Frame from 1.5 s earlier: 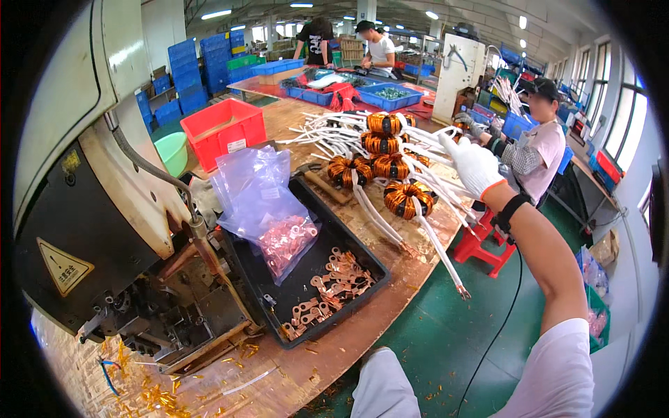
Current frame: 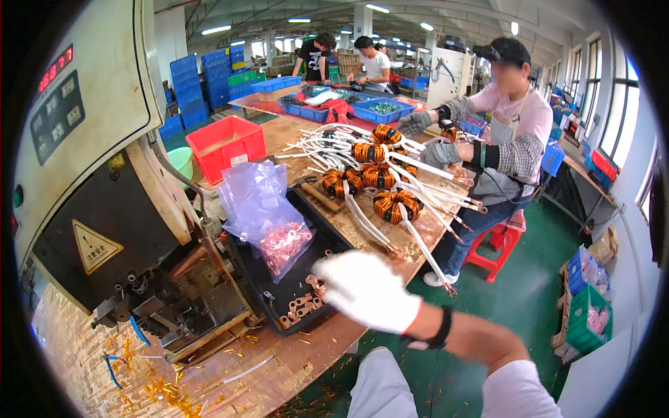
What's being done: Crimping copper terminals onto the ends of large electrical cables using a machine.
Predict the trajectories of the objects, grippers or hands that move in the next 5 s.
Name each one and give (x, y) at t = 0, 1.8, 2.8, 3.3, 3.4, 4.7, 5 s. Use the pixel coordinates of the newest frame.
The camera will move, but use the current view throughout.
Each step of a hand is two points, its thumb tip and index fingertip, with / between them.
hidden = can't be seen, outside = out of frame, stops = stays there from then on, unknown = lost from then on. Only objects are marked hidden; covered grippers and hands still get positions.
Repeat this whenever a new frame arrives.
blue-handled cutting pliers: (112, 367) (112, 367) (112, 367) (123, 363) (121, 363) (132, 399) outside
right hand: (329, 294)/(322, 270) (399, 215)/(399, 200) outside (132, 380)/(129, 351) (134, 384)/(130, 355) (141, 408)/(149, 399) outside

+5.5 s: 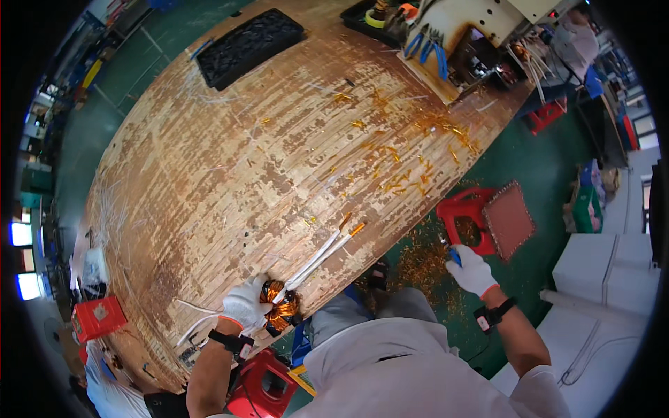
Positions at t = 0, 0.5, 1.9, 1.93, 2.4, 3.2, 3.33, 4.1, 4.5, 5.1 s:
blue-handled cutting pliers: (454, 254) (390, 260) (368, 249) (368, 249) (369, 248) (371, 261) (371, 263) (416, 250) (379, 241) (366, 242)
copper coil with white cables: (278, 306) (262, 299) (264, 288) (265, 289) (279, 305) (269, 288) stops
left hand: (269, 306)/(262, 281) (347, 247)/(348, 241) (346, 242)/(349, 249) (345, 242)/(348, 249) (343, 244)/(349, 249) (363, 250)/(349, 254) (364, 251)/(348, 256) (353, 245)/(353, 250) (350, 243)/(352, 247) (350, 244)/(352, 244)
right hand: (447, 264)/(453, 248) (390, 272)/(392, 256) (370, 260)/(373, 244) (370, 260)/(373, 243) (369, 255)/(367, 231) (362, 272)/(369, 260) (363, 272)/(371, 258) (420, 265)/(417, 245) (383, 250)/(382, 228) (373, 253)/(373, 235)

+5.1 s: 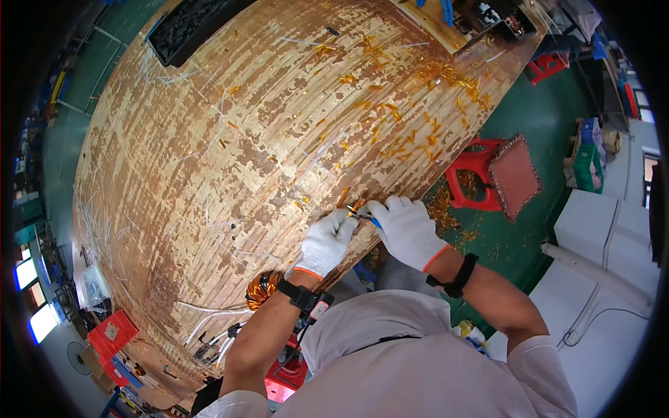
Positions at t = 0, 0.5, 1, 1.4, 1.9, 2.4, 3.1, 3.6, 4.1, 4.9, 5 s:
blue-handled cutting pliers: (370, 218) (375, 225) (381, 221) (377, 224) (376, 229) (372, 228) (377, 221) (394, 219) (375, 218) (357, 219) (361, 223)
copper coil with white cables: (266, 291) (266, 290) (260, 290) (261, 290) (276, 307) (276, 313) (266, 288) (262, 291) (272, 309) (267, 302) (267, 303)
left hand: (352, 220)/(353, 219) (365, 225)/(352, 225) (349, 215)/(351, 220) (347, 218)/(350, 224) (343, 223)/(348, 220) (336, 235)/(344, 226) (357, 219)/(352, 224) (348, 217)/(343, 200) (333, 217)/(327, 215) (338, 219)/(338, 220) (339, 218)/(339, 221)
right hand: (378, 230)/(378, 208) (367, 241)/(372, 220) (383, 233)/(379, 211) (376, 234)/(372, 212) (376, 236)/(369, 212) (375, 229)/(363, 208) (370, 231)/(376, 214) (392, 234)/(394, 213) (378, 232)/(375, 209) (363, 229)/(365, 210) (364, 231)/(366, 213)

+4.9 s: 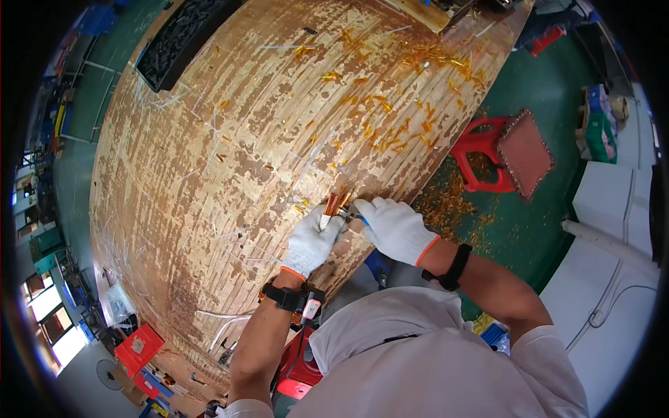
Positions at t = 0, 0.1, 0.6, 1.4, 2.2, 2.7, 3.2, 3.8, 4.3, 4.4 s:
blue-handled cutting pliers: (358, 217) (362, 221) (365, 221) (375, 215) (370, 220) (372, 221) (375, 222) (377, 232) (423, 187) (431, 185)
left hand: (338, 219)/(340, 220) (339, 218)/(340, 221) (339, 226)/(348, 232) (358, 217)/(350, 219) (341, 215)/(346, 220) (344, 219)/(352, 224) (346, 227)/(355, 236) (364, 226)/(362, 220) (357, 219)/(356, 218) (355, 216)/(359, 215)
right hand: (364, 227)/(364, 207) (366, 228)/(367, 210) (366, 222)/(354, 203) (362, 226)/(370, 207) (376, 229)/(367, 207) (374, 228)/(363, 207) (377, 223)/(363, 206) (370, 247)/(371, 226) (408, 193)/(409, 183) (421, 194)/(426, 181)

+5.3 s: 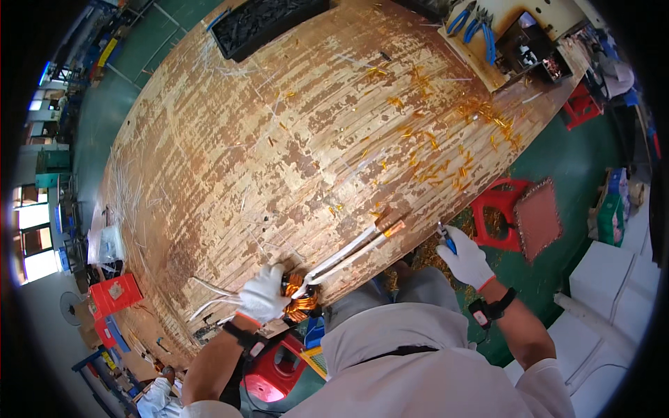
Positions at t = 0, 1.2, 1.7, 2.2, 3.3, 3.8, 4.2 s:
blue-handled cutting pliers: (447, 240) (499, 225) (489, 247) (479, 266) (470, 253) stops
copper coil with white cables: (297, 297) (284, 255) (279, 244) stops
left hand: (289, 296)/(278, 271) (282, 256)/(292, 249) (334, 277)/(327, 274) (394, 243)/(385, 230) (456, 240)/(454, 242) (458, 237)/(456, 242) (469, 251)/(458, 249)
right hand: (442, 247)/(447, 227) (498, 233)/(495, 216) (484, 254)/(485, 241) (474, 274)/(479, 259) (467, 259)/(472, 239) (467, 257)/(469, 242) (463, 266)/(460, 261)

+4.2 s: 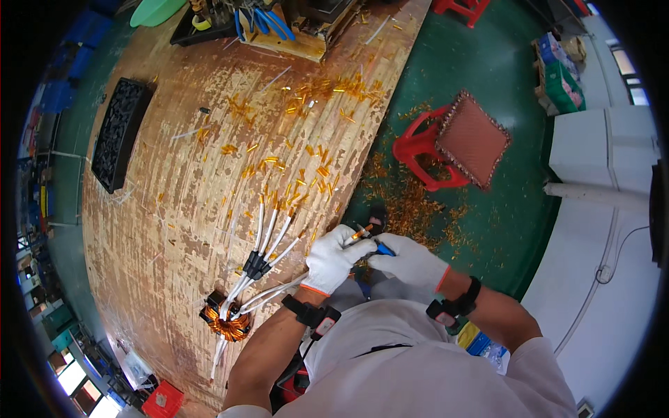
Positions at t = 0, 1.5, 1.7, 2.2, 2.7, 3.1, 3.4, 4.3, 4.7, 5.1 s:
blue-handled cutting pliers: (380, 247) (343, 252) (344, 256) (346, 263) (354, 239) (368, 258) (333, 257) (329, 252) (326, 255) (328, 240)
left hand: (372, 246)/(360, 250) (324, 250)/(327, 256) (323, 254)/(329, 260) (332, 263)/(330, 268) (345, 254)/(329, 253) (298, 252)/(289, 235) (299, 249)/(300, 248) (305, 250)/(310, 249) (314, 251)/(308, 255) (314, 239)/(303, 249)
right hand: (371, 265)/(372, 256) (340, 261)/(340, 241) (341, 267)/(339, 248) (341, 277)/(340, 264) (347, 250)/(352, 233) (371, 268)/(371, 255) (336, 268)/(334, 250) (322, 263)/(325, 246) (313, 271)/(323, 262) (317, 249)/(330, 236)

